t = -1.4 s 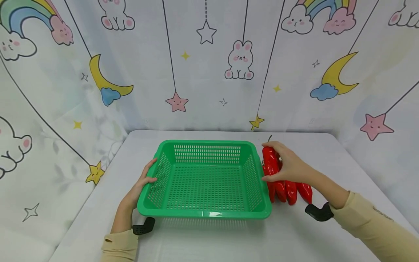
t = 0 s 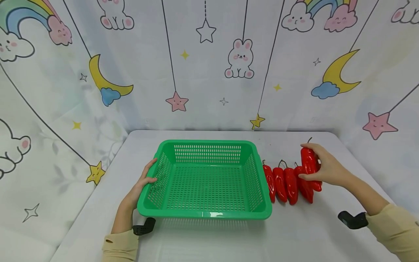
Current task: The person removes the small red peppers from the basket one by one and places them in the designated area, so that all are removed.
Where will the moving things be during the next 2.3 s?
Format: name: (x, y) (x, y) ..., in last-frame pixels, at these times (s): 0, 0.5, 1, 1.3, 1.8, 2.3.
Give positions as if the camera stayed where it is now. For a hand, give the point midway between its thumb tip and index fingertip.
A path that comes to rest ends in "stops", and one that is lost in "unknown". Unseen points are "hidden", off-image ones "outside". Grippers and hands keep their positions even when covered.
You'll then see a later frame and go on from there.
small red pepper: (310, 167) (316, 173) (316, 178) (315, 182) (318, 186) (314, 187)
right hand: (304, 163) (310, 167) (310, 173) (309, 177) (312, 180) (306, 180)

